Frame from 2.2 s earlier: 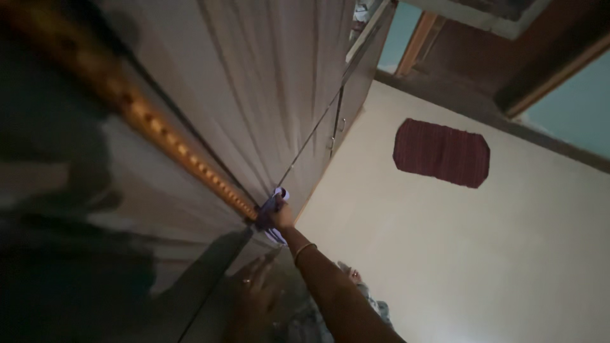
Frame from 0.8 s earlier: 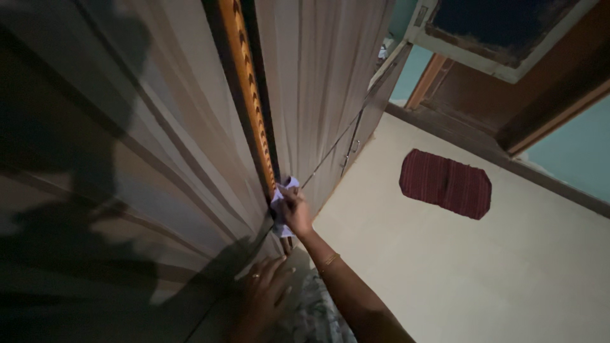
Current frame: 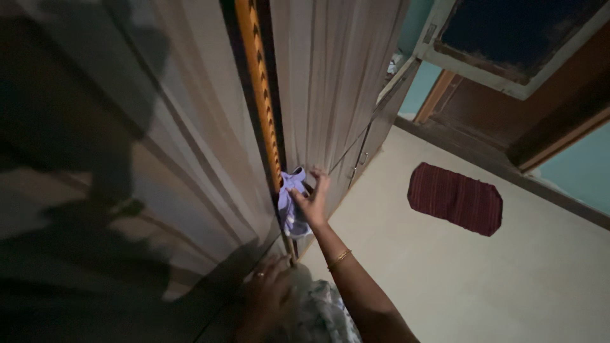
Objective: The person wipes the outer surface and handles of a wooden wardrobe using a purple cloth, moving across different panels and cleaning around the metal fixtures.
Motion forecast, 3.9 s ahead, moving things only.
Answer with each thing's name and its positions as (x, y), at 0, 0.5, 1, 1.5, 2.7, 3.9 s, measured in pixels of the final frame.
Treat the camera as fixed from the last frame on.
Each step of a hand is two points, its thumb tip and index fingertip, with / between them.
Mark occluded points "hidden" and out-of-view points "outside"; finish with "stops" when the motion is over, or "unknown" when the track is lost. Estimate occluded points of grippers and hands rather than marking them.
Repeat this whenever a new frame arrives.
purple cloth: (291, 203) (290, 184) (295, 191) (286, 140) (273, 104) outside
left hand: (293, 288)/(291, 266) (282, 207)/(290, 183) (278, 191)/(282, 163) (282, 200)/(284, 169) (247, 151)/(249, 114) (252, 158)/(252, 124)
right hand: (292, 188)/(308, 173) (287, 191)/(293, 176) (293, 175)/(295, 162) (289, 125)/(291, 107) (269, 61)/(277, 39) outside

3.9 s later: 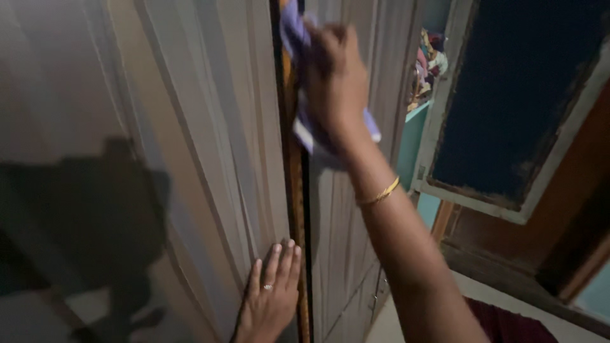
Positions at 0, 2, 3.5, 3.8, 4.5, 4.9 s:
purple cloth: (311, 95) hidden hidden (294, 58) (308, 138) (312, 172)

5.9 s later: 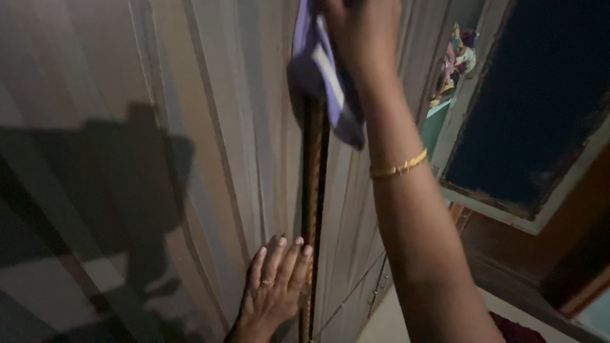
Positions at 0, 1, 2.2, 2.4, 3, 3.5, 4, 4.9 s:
purple cloth: (322, 74) (315, 165) (313, 238) (314, 242) (311, 149) (314, 198) (320, 267) (312, 342)
right hand: outside (307, 124)/(308, 98) (306, 230)/(307, 204) (307, 228)/(306, 205) (304, 114)/(311, 80) (306, 175)/(312, 152) (307, 252)/(309, 233) (310, 334)/(305, 315)

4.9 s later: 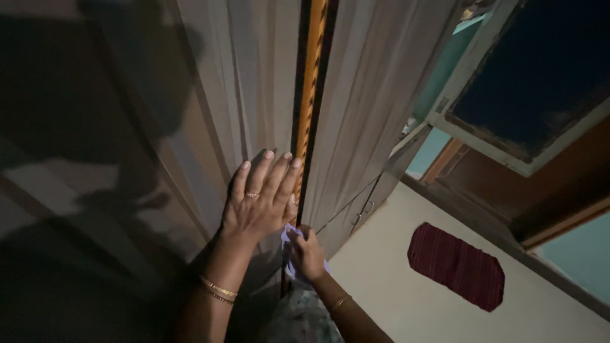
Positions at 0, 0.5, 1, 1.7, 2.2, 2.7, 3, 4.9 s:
purple cloth: (294, 252) (316, 336) (337, 315) (351, 295) (347, 317) (305, 336) (296, 280) hidden
left hand: (290, 193)/(296, 160) (290, 193)/(296, 162) (296, 193)/(301, 162) (334, 311)/(333, 287) (287, 288)/(284, 274) (313, 286)/(309, 278) (273, 258)/(273, 242) (83, 179)/outside
right hand: (293, 246)/(289, 230) (299, 312)/(301, 311) (326, 291)/(332, 285) (380, 286)/(374, 276) (409, 302)/(398, 293) outside/(304, 335) (234, 290)/(247, 252) unknown

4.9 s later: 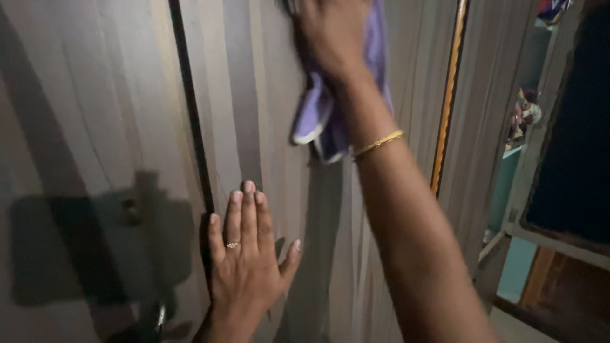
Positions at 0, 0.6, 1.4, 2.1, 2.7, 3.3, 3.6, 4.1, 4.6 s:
purple cloth: hidden (324, 94) (413, 118) (310, 92) (331, 196) (314, 218) (341, 187) (309, 275) (355, 202)
left hand: (294, 239)/(256, 194) (292, 240)/(265, 186) (286, 248)/(283, 211) (310, 244)/(305, 205) (279, 249)/(271, 174) (289, 253)/(260, 177) (290, 254)/(260, 185) (271, 237)/(243, 181) (216, 226)/(208, 182)

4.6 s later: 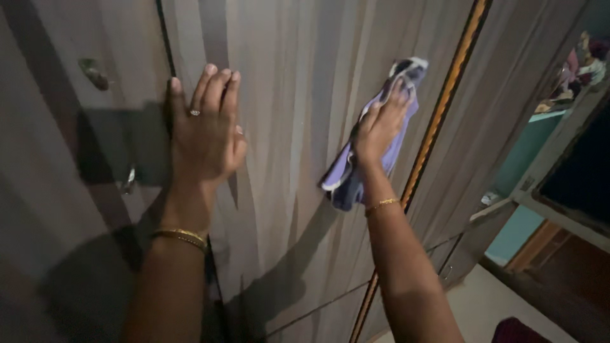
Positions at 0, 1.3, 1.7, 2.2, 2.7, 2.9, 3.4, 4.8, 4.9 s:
purple cloth: (372, 136) (413, 145) (328, 185) (263, 237) (297, 221) (333, 190) (321, 236) (310, 230) (298, 237)
left hand: (237, 125)/(234, 78) (237, 128)/(233, 80) (242, 130)/(237, 85) (243, 131)/(236, 91) (242, 132)/(236, 93) (256, 142)/(250, 95) (312, 168)/(328, 134) stops
right hand: (371, 105)/(395, 83) (421, 114)/(443, 98) (315, 164)/(332, 139) (227, 246)/(221, 231) (272, 231)/(268, 217) (307, 186)/(314, 162) (300, 230)/(307, 212) (289, 218)/(303, 198) (268, 233)/(276, 212)

